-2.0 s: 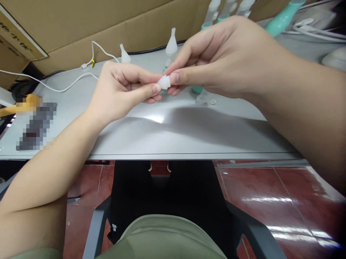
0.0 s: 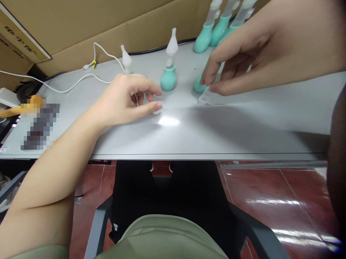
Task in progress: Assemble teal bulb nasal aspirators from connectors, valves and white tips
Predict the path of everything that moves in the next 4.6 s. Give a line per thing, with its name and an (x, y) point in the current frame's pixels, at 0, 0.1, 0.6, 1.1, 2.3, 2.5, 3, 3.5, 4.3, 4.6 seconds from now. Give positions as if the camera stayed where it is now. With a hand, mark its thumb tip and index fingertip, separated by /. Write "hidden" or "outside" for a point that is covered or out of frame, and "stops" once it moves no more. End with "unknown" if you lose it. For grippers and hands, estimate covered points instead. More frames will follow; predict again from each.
clear plastic connector: (206, 96) (205, 96) (188, 92) (169, 78) (165, 68) (167, 67) (168, 69) (169, 71) (170, 73) (171, 74)
small white valve: hidden hidden hidden hidden (180, 67) (179, 68) (178, 69) (177, 70) (178, 74) (179, 76)
left hand: (160, 108)/(162, 99) (161, 106)/(162, 97) (179, 100)/(169, 88) (176, 90)/(167, 88) (171, 68)/(163, 74) (172, 71)/(163, 75) (170, 74)/(161, 76) (175, 73)/(162, 76) (173, 84)/(168, 81) (177, 83)/(169, 83)
right hand: (214, 92)/(213, 74) (215, 94)/(204, 86) (193, 80)/(190, 78) (188, 50)/(196, 53) (177, 66)/(179, 60) (178, 64)/(177, 61) (170, 77)/(181, 66) (176, 69)/(179, 65) (170, 88)/(181, 71) (171, 90)/(184, 72)

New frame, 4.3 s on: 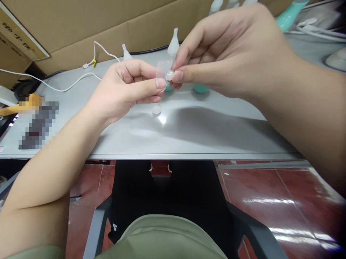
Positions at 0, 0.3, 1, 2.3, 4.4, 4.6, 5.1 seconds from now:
clear plastic connector: (163, 74) (164, 75) (162, 80) (164, 81) hidden (181, 59) (174, 49)
small white valve: (170, 76) (171, 77) (164, 80) hidden hidden (182, 51) (176, 41)
teal bulb: (201, 88) (201, 88) (201, 88) (201, 88) hidden (181, 81) (163, 78)
left hand: (167, 85)/(161, 82) (170, 83)/(162, 83) (160, 82)/(167, 83) (166, 75)/(170, 71) (154, 68)/(150, 70) (168, 76)/(156, 72) (177, 89)/(166, 76)
right hand: (162, 88)/(173, 73) (163, 90)/(176, 74) (172, 94)/(160, 67) (176, 82)/(172, 76) unknown

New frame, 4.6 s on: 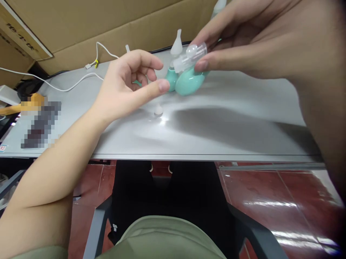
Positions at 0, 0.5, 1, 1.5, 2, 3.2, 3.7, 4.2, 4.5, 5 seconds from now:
clear plastic connector: (190, 58) (184, 48) (197, 41) (190, 52) (189, 54) (180, 74) (180, 73) (179, 80) (179, 77) (179, 80)
small white valve: (191, 50) (186, 39) (199, 32) (193, 44) (191, 46) (182, 71) (182, 71) (181, 76) (180, 74) (181, 78)
teal bulb: (190, 81) (172, 77) (155, 73) (156, 73) (155, 70) (152, 81) (152, 81) (152, 84) stops
left hand: (177, 75)/(164, 71) (185, 89)/(173, 75) (158, 92)/(155, 72) (162, 93)/(155, 70) (162, 91)/(155, 68) (177, 89)/(161, 80) (177, 88)/(160, 79) (176, 88)/(164, 81) (173, 86)/(162, 79) (180, 91)/(166, 81)
right hand: (195, 68)/(200, 38) (184, 59)/(181, 44) (191, 48)/(199, 37) (184, 61)/(191, 45) (182, 65)/(190, 48) (180, 85)/(180, 74) (180, 84)/(180, 74) (180, 90)/(181, 81) (177, 91)/(179, 79) (175, 93)/(181, 82)

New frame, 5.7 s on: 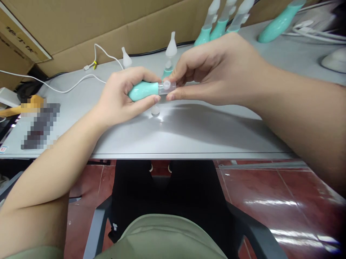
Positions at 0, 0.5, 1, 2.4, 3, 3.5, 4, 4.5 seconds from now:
white silicone tip: (155, 110) (155, 110) (169, 95) (169, 74) (171, 74) (171, 76) (170, 78) (169, 84)
clear plastic connector: (167, 87) (160, 68) (157, 76) (159, 80) (159, 78) (158, 80) (158, 81) (159, 86)
small white valve: (167, 85) (158, 62) (154, 71) (155, 76) (157, 74) (158, 77) (159, 78) hidden
teal bulb: (143, 91) (134, 75) (134, 83) (138, 88) (137, 87) (138, 89) (139, 89) (142, 93)
left hand: (162, 97)/(159, 88) (161, 84)/(154, 67) (165, 88)/(149, 88) (170, 92)/(152, 93) (159, 92)/(158, 78) (155, 93)/(161, 80) (154, 90)/(164, 79) (155, 93)/(162, 84)
right hand: (164, 98)/(168, 89) (158, 111)/(157, 101) (169, 98)/(168, 94) (167, 76)/(168, 70) (169, 82)/(177, 71) (171, 81)/(178, 73) (168, 86)/(179, 77) (168, 90)/(177, 83)

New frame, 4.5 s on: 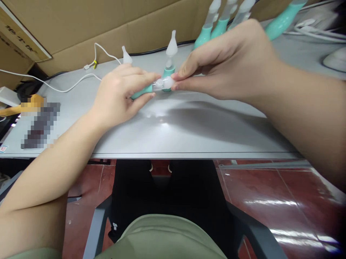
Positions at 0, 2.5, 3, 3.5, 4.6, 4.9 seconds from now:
white silicone tip: (168, 83) (195, 39) stops
clear plastic connector: (158, 85) (188, 56) (188, 56) (188, 56) hidden hidden
teal bulb: (142, 91) (182, 76) stops
teal bulb: hidden (126, 87) (126, 87) (131, 87) (145, 85) (142, 81)
clear plastic connector: hidden (121, 72) (121, 72) (125, 72) (167, 75) (167, 75)
white silicone tip: (126, 58) (126, 58) (126, 58) (122, 59) (187, 65) (187, 68)
left hand: (154, 92)/(162, 82) (95, 32)/(99, 38) (101, 35)/(102, 39) (130, 88)/(125, 62) (168, 91)/(155, 82) (169, 91)/(149, 78)

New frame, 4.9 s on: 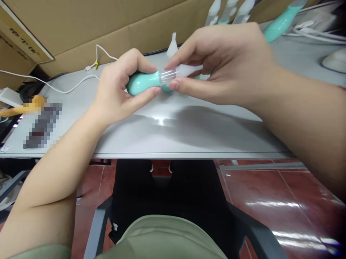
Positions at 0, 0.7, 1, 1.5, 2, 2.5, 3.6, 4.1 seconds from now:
teal bulb: (144, 83) (143, 85) (143, 86) (143, 90) (134, 87) (146, 91) (145, 103) (145, 103)
clear plastic connector: (168, 77) (168, 81) (168, 83) (169, 87) (173, 78) (168, 85) (161, 85) (153, 93)
white silicone tip: (187, 70) (187, 73) (186, 75) (186, 78) (197, 66) (189, 72) (175, 74) (165, 87)
left hand: (170, 93)/(151, 80) (163, 100)/(152, 86) (162, 101)/(152, 87) (161, 105)/(153, 92) (146, 107)/(143, 85) (152, 100)/(149, 78) (169, 98)/(160, 80) (165, 102)/(159, 94)
right hand: (166, 86)/(165, 73) (167, 90)/(166, 80) (166, 91)/(164, 81) (169, 92)/(166, 86) (171, 86)/(171, 74) (168, 90)/(170, 76) (161, 96)/(168, 74) (161, 95)/(161, 89)

